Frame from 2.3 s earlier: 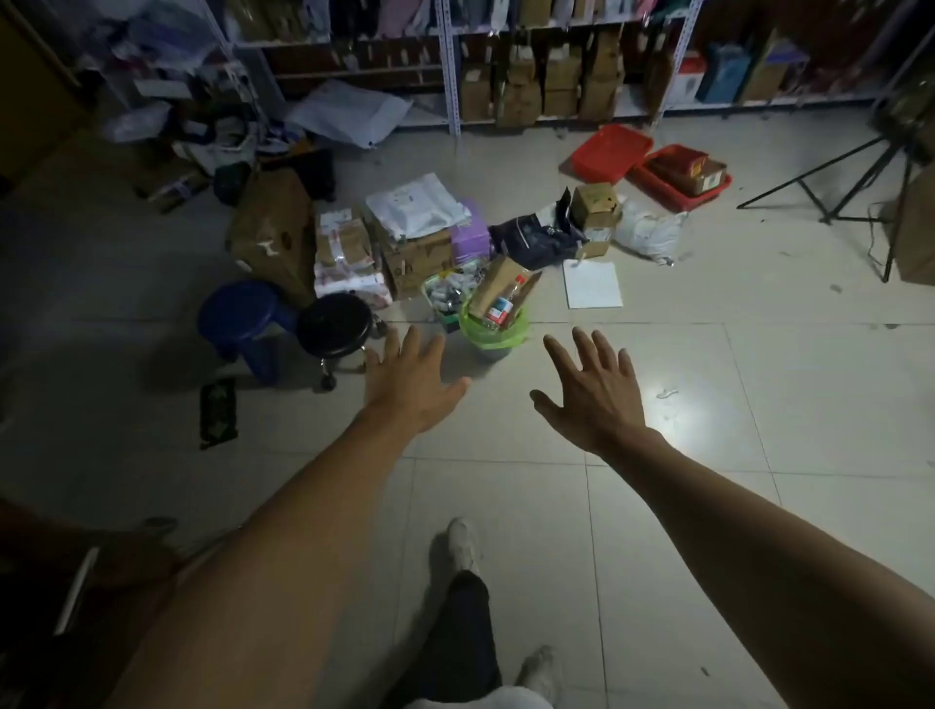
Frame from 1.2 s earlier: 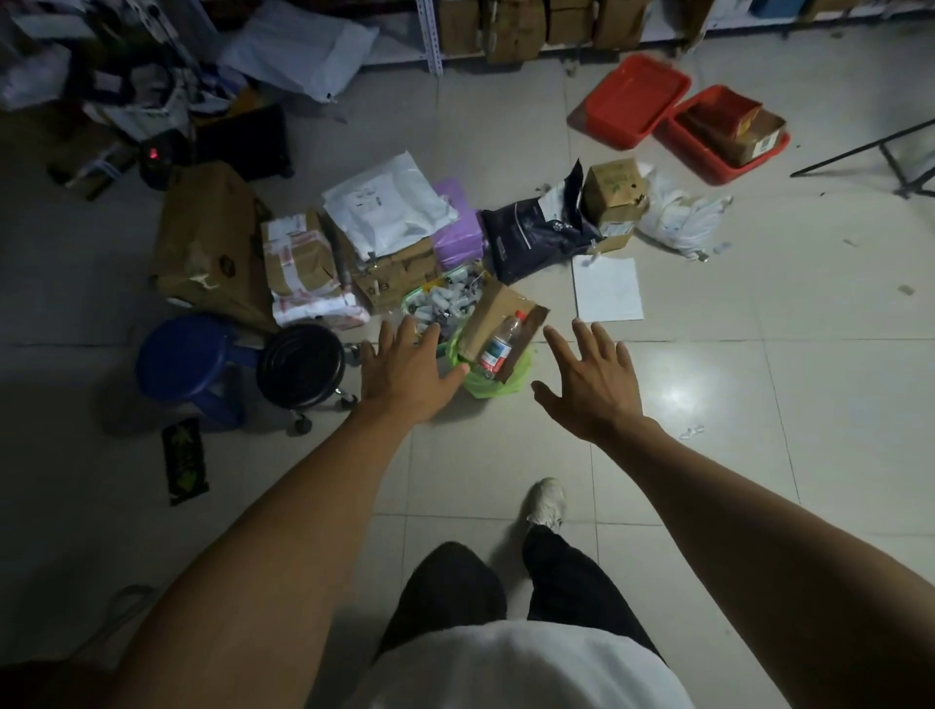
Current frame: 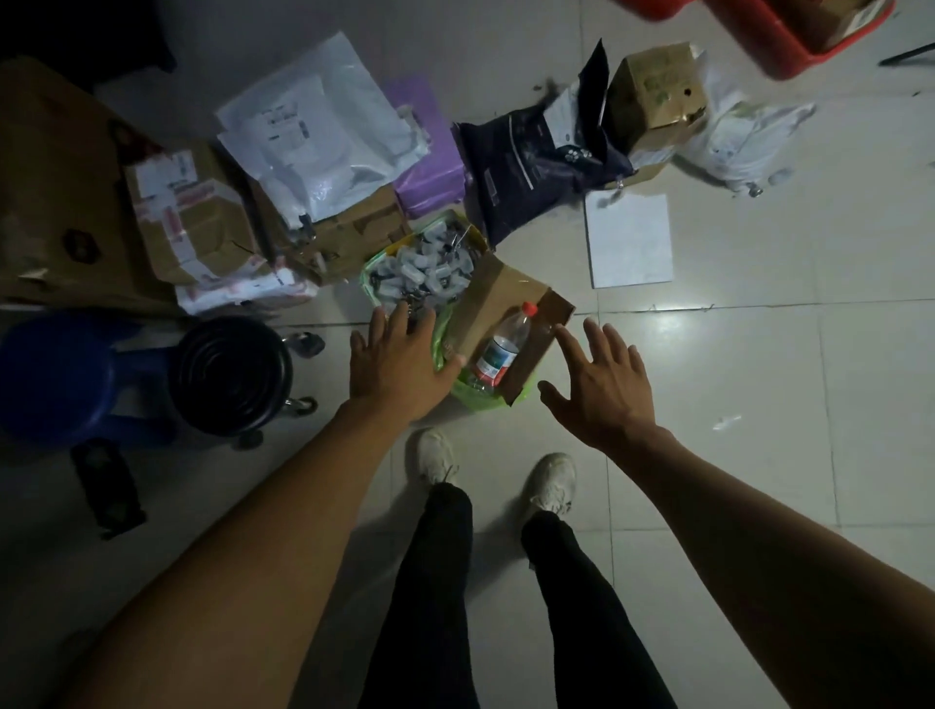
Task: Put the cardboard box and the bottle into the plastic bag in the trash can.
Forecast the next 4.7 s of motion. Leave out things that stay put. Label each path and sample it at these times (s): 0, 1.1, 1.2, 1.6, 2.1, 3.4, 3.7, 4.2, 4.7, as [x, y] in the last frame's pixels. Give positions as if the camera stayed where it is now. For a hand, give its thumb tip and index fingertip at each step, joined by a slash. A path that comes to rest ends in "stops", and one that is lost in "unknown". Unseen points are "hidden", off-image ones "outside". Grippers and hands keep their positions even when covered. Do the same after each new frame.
folded brown cardboard box: [504, 322] [504, 322] [504, 322] [504, 322] [504, 322] [487, 333] [487, 336] [501, 346] [504, 349]
clear plastic bottle with red cap: [501, 351] [501, 351] [501, 351] [501, 351] [501, 351] [501, 351] [501, 351] [484, 351] [482, 353]
left hand: [460, 354]/[426, 305] [469, 352]/[453, 320] [467, 354]/[454, 324] [466, 349]/[453, 321] [457, 333]/[453, 315] [430, 316]/[436, 321] [456, 329]/[455, 318] [497, 349]/[490, 325] [503, 354]/[497, 328]
right hand: [536, 381]/[562, 324] [526, 365]/[547, 340] [523, 365]/[544, 340] [517, 361]/[533, 342] [522, 353]/[519, 345] [521, 340]/[519, 320] [513, 347]/[524, 317] [509, 345]/[507, 323] [525, 346]/[518, 352]

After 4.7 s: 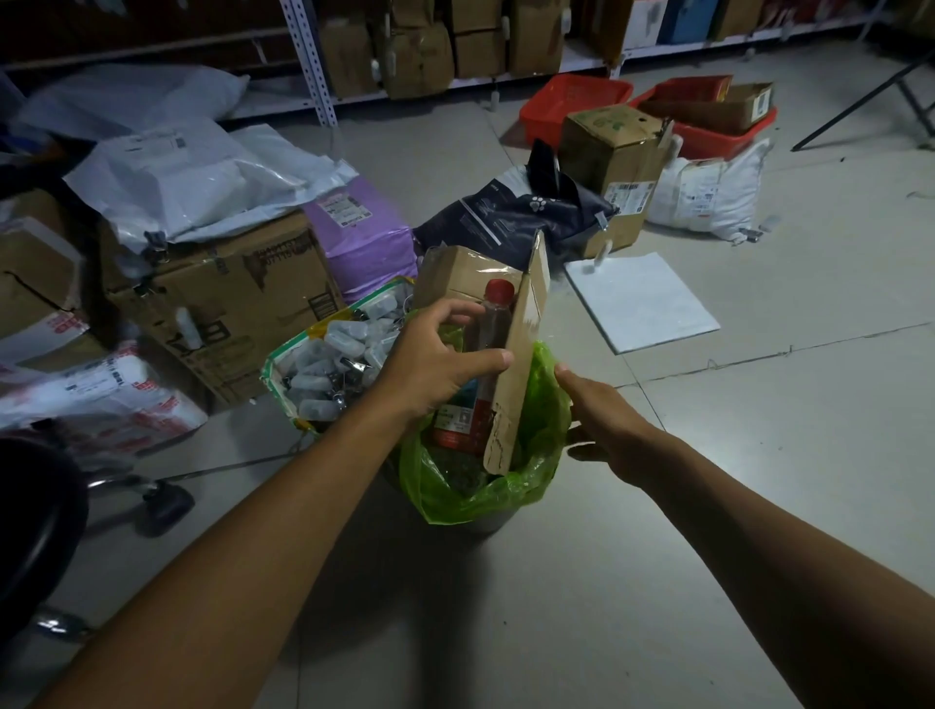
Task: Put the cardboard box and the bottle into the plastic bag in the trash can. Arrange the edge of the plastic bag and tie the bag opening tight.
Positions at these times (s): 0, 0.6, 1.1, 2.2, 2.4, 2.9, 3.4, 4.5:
folded brown cardboard box: [508, 354] [513, 356] [519, 354] [532, 350] [532, 345] [483, 329] stops
clear plastic bottle with red cap: [467, 392] [470, 391] [471, 388] [488, 383] [492, 387] [491, 377] stops
green plastic bag: [485, 482] [487, 486] [486, 482] [529, 450] [517, 450] [478, 448] [470, 447] [461, 460]
left hand: [509, 348]/[485, 309] [509, 350]/[485, 312] [505, 352]/[486, 315] [518, 353]/[499, 310] [519, 350]/[499, 310] [452, 314]/[410, 325] [392, 366]/[389, 344] [431, 309]/[420, 296]
right hand: [551, 362]/[538, 398] [566, 400]/[554, 408] [547, 426]/[541, 404] [602, 301]/[593, 295] [582, 269]/[569, 266] [573, 263]/[567, 269] [577, 250]/[562, 235] [558, 235]/[545, 235]

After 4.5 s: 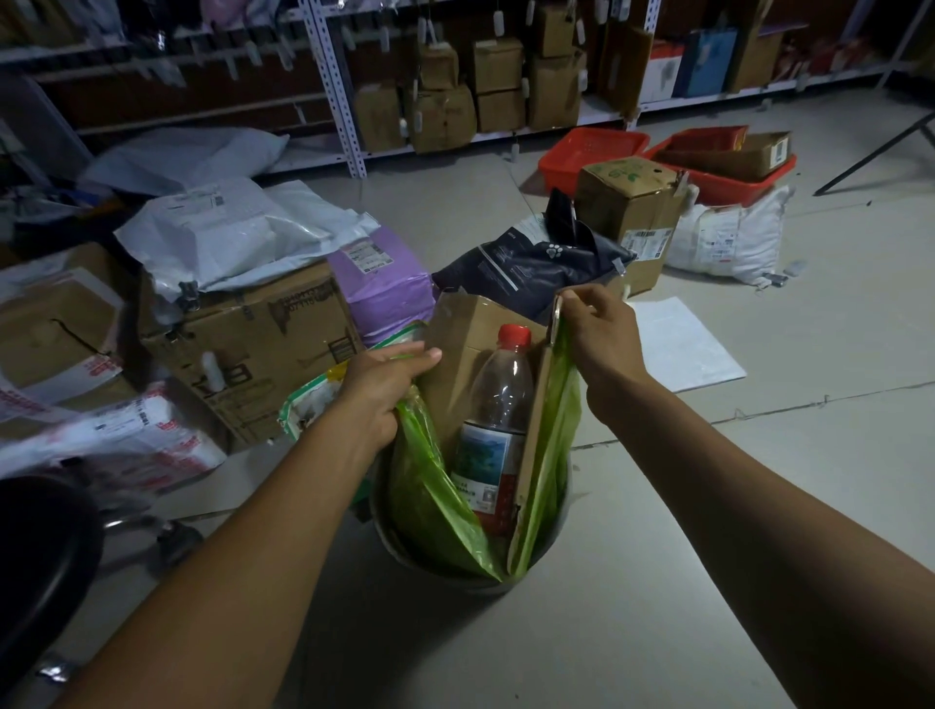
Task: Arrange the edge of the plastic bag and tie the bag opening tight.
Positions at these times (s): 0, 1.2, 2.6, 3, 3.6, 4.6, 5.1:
folded brown cardboard box: [475, 387] [504, 419] [506, 415] [497, 405] [503, 404] [523, 430] [523, 430]
clear plastic bottle with red cap: [492, 436] [456, 450] [431, 461] stops
green plastic bag: [467, 519] [492, 528] [484, 531] [482, 525] [490, 534] [494, 553] [491, 557]
left hand: [442, 359]/[432, 346] [479, 304]/[472, 336] [507, 362]/[476, 327] [500, 370]/[477, 333] [501, 387]/[486, 345] [482, 376]/[459, 339] [470, 369]/[459, 339]
right hand: [568, 289]/[556, 289] [547, 310]/[531, 337] [570, 370]/[564, 364] [558, 323]/[557, 315] [533, 361]/[535, 365] [534, 302]/[531, 303] [528, 353]/[527, 352]

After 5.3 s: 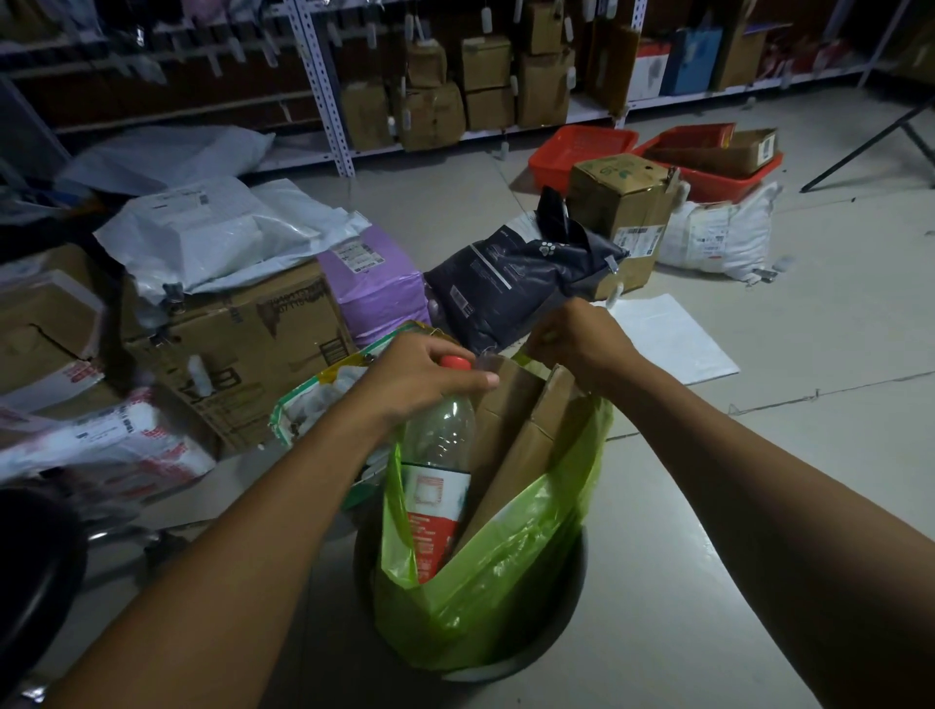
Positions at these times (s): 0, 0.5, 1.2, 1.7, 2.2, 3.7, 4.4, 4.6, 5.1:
clear plastic bottle with red cap: [437, 471] [446, 479] [430, 484] [447, 488] [537, 452] stops
green plastic bag: [494, 563] [493, 567] [486, 561] [499, 561] [507, 549] [489, 510] [510, 489] [512, 487] [518, 480]
left hand: [502, 381]/[481, 367] [521, 409]/[502, 389] [530, 409]/[515, 379] [522, 383]/[501, 397] [471, 363]/[454, 339] [399, 342]/[403, 343] [419, 330]/[413, 363] [411, 350]/[413, 363] [429, 348]/[441, 349]
right hand: [529, 342]/[524, 344] [529, 346]/[531, 341] [534, 319]/[532, 312] [504, 308]/[508, 308] [547, 328]/[532, 289] [569, 315]/[564, 288] [598, 329]/[584, 339] [592, 324]/[584, 329] [600, 317]/[587, 324]

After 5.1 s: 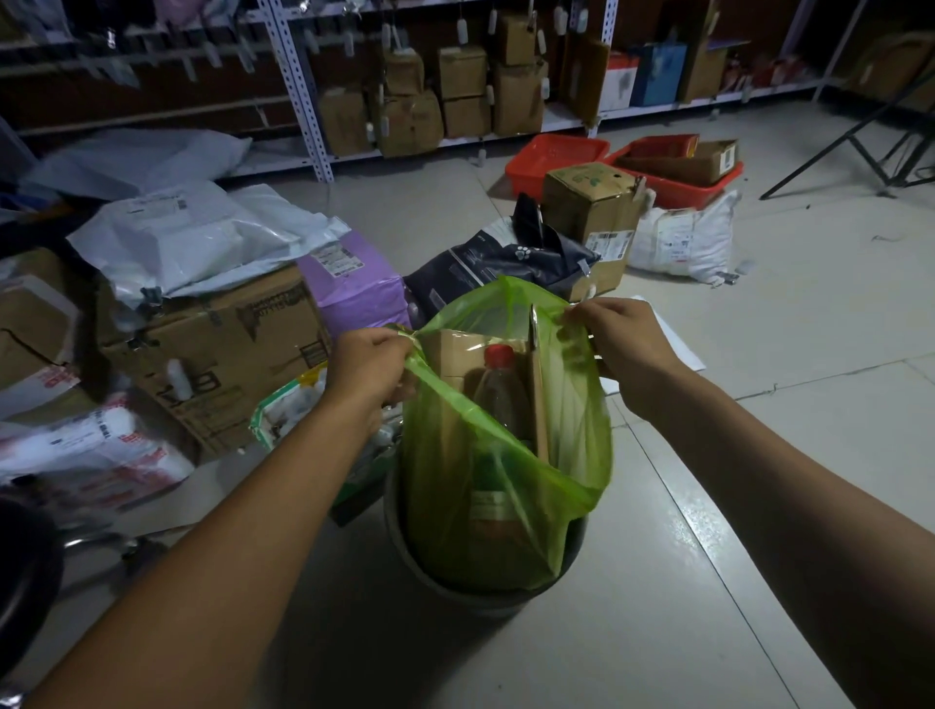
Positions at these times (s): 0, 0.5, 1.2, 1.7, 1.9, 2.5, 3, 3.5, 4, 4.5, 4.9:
green plastic bag: [494, 471] [486, 480] [485, 476] [495, 472] [509, 464] [528, 453] [538, 454] [548, 457] stops
left hand: [408, 347]/[419, 348] [381, 328]/[390, 330] [408, 341]/[414, 353] [420, 354]/[416, 343] [424, 359]/[423, 348] [448, 359]/[449, 349] [547, 338]/[541, 337] [585, 336]/[581, 341] [580, 333]/[578, 343] [574, 341]/[587, 340] [586, 338]/[582, 352]
right hand: [568, 316]/[555, 323] [575, 313]/[565, 313] [581, 345]/[560, 343] [582, 332]/[575, 324] [577, 309]/[576, 299] [595, 328]/[587, 333] [590, 328]/[594, 331] [608, 334]/[595, 334] [619, 322]/[609, 328] [611, 287]/[602, 295] [608, 328]/[600, 307]

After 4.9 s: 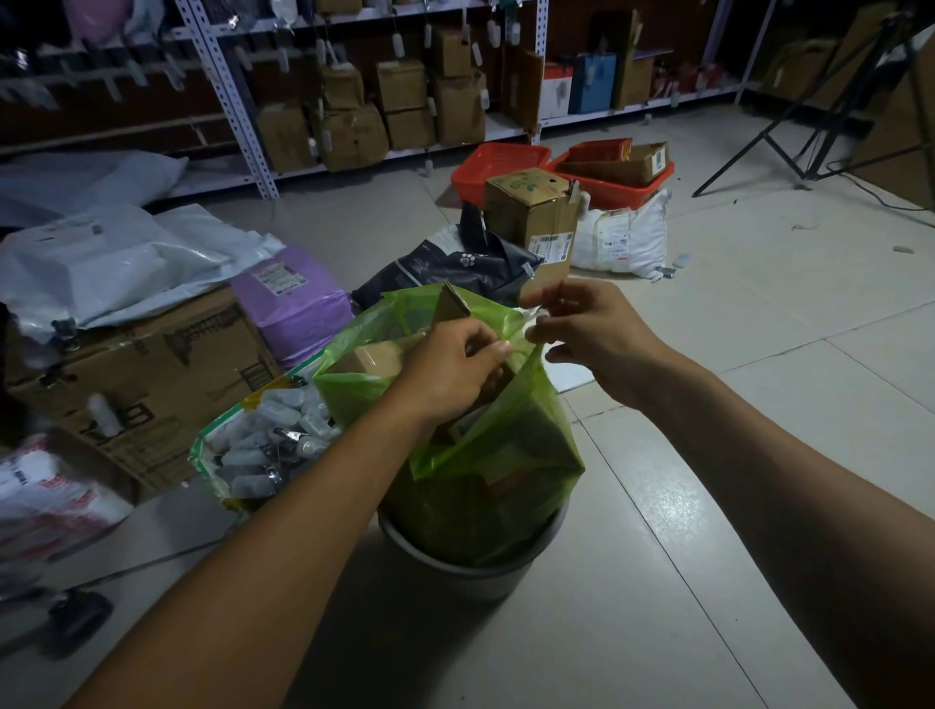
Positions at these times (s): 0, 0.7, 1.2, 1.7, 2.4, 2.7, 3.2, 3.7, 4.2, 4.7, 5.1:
green plastic bag: [485, 456] [468, 448] [467, 449] [465, 452] [470, 452] [468, 457] [465, 456] [467, 446] [466, 441] [465, 440] [471, 434]
left hand: [509, 339]/[506, 354] [400, 345]/[397, 358] [436, 384]/[433, 404] [425, 364]/[409, 352] [432, 371]/[422, 349] [426, 370]/[418, 352] [425, 369]/[434, 365] [405, 347]/[411, 362] [391, 348]/[394, 351] [388, 366]/[380, 378] [363, 386]/[372, 370]
right hand: [530, 329]/[519, 309] [512, 300]/[503, 303] [496, 308]/[482, 308] [451, 337]/[434, 344] [430, 350]/[434, 364] [434, 361]/[433, 368] [439, 366]/[436, 359] [442, 366]/[439, 370] [446, 351]/[441, 361] [454, 353]/[447, 361] [466, 346]/[456, 357]

